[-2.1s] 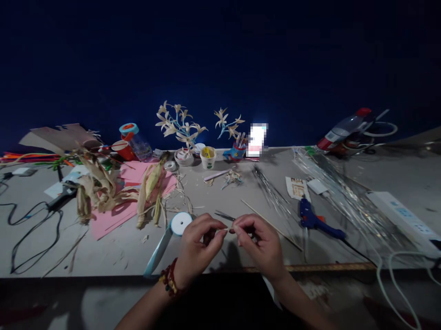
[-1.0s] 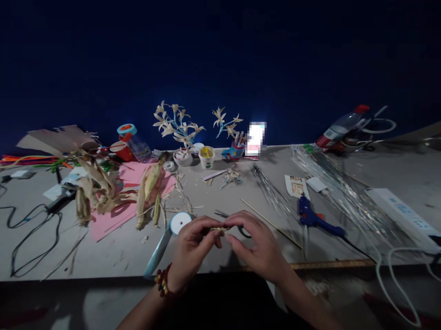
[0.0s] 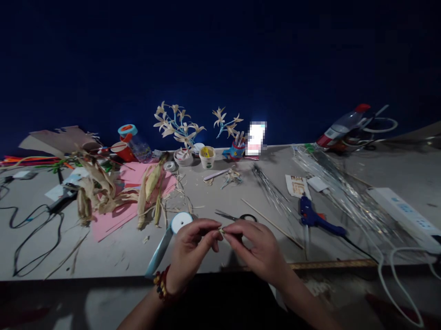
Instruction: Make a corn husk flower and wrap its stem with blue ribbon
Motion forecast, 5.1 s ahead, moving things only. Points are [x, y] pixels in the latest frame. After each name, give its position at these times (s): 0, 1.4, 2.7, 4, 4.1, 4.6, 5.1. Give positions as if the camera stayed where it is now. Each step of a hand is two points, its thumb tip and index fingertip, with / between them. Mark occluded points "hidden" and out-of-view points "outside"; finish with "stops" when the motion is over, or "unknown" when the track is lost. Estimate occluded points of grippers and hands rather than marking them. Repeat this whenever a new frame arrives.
left hand: [219, 230]/[221, 226] [222, 237]/[225, 237] [220, 235]/[225, 231] [219, 229]/[219, 221] [216, 228]/[217, 221] [220, 231]/[221, 222] [216, 230]/[221, 227]
right hand: [228, 236]/[222, 235] [228, 240]/[225, 242] [230, 237]/[227, 237] [232, 227]/[232, 235] [232, 226]/[231, 233] [230, 229]/[223, 229] [227, 229]/[226, 232]

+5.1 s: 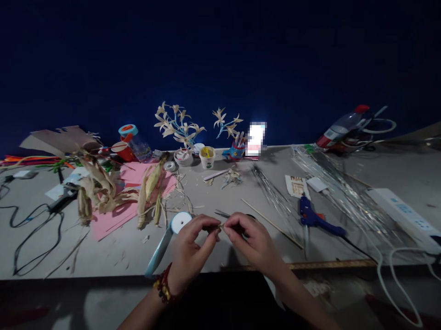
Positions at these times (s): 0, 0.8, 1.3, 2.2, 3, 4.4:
narrow corn husk strip: [220, 228] [223, 228] [222, 227] [221, 225] [224, 233] [227, 238]
left hand: [216, 229]/[221, 227] [219, 227]/[219, 231] [218, 226]/[220, 231] [217, 220]/[219, 227] [221, 228]/[220, 236] [224, 237]/[222, 241]
right hand: [227, 228]/[225, 232] [226, 228]/[226, 229] [227, 227]/[223, 229] [226, 230]/[216, 223] [225, 227]/[226, 230] [229, 233]/[225, 236]

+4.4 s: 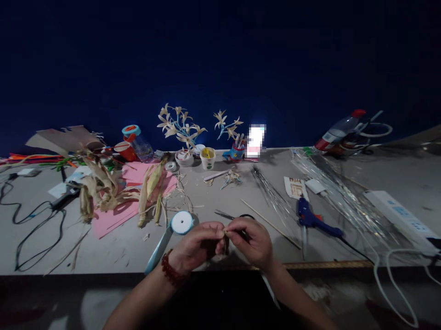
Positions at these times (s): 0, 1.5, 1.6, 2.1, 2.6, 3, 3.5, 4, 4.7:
narrow corn husk strip: [226, 236] [226, 228] [225, 228] [225, 223] [224, 219] [222, 223] [216, 217] stops
thin corn husk thread: hidden hidden hidden hidden hidden hidden [241, 174] [229, 219] [223, 227]
left hand: [224, 234]/[221, 239] [225, 225]/[224, 228] [225, 223]/[223, 225] [227, 221]/[225, 221] [226, 218]/[224, 220] [223, 218]/[222, 219] [217, 214]/[216, 216] stops
right hand: [228, 231]/[224, 233] [229, 222]/[228, 217] [229, 223]/[228, 214] [225, 217]/[227, 220] [228, 214]/[226, 214] [249, 178]/[247, 179] [246, 179]/[245, 179] [232, 221]/[231, 226] [225, 227]/[226, 233]

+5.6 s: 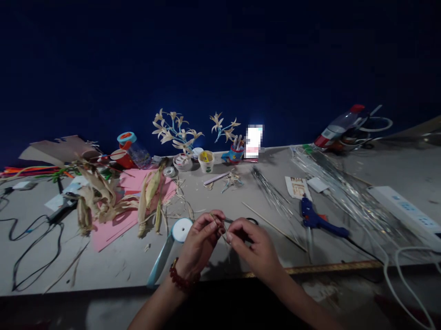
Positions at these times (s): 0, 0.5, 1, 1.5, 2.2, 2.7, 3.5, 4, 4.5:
narrow corn husk strip: [219, 227] [220, 225] [218, 228] [217, 232] [219, 238] stops
left hand: [219, 224]/[216, 225] [221, 226]/[218, 225] [213, 224]/[216, 221] [213, 226]/[215, 224] [218, 236]/[219, 233] [216, 234]/[217, 235] [214, 235]/[215, 230] stops
right hand: [229, 234]/[229, 240] [223, 234]/[222, 240] [224, 234]/[225, 240] [229, 233]/[231, 236] [226, 237]/[221, 240] [230, 236]/[221, 236] [229, 244]/[223, 246] stops

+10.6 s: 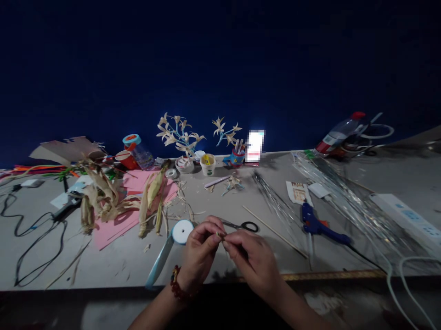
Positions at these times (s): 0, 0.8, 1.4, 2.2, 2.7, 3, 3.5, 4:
narrow corn husk strip: [221, 236] [223, 239] [228, 251] [228, 245] [226, 242] [225, 240] stops
left hand: [222, 236]/[220, 236] [224, 236]/[222, 236] [232, 251]/[229, 248] [230, 243]/[227, 245] [227, 239]/[226, 247] [226, 237]/[226, 244] [227, 237]/[227, 243] [223, 232]/[223, 241]
right hand: [227, 244]/[223, 247] [231, 236]/[228, 233] [231, 249]/[230, 246] [229, 238]/[231, 237] [226, 235]/[229, 235] [225, 235]/[227, 233] [225, 231]/[231, 234] [264, 224]/[261, 216]

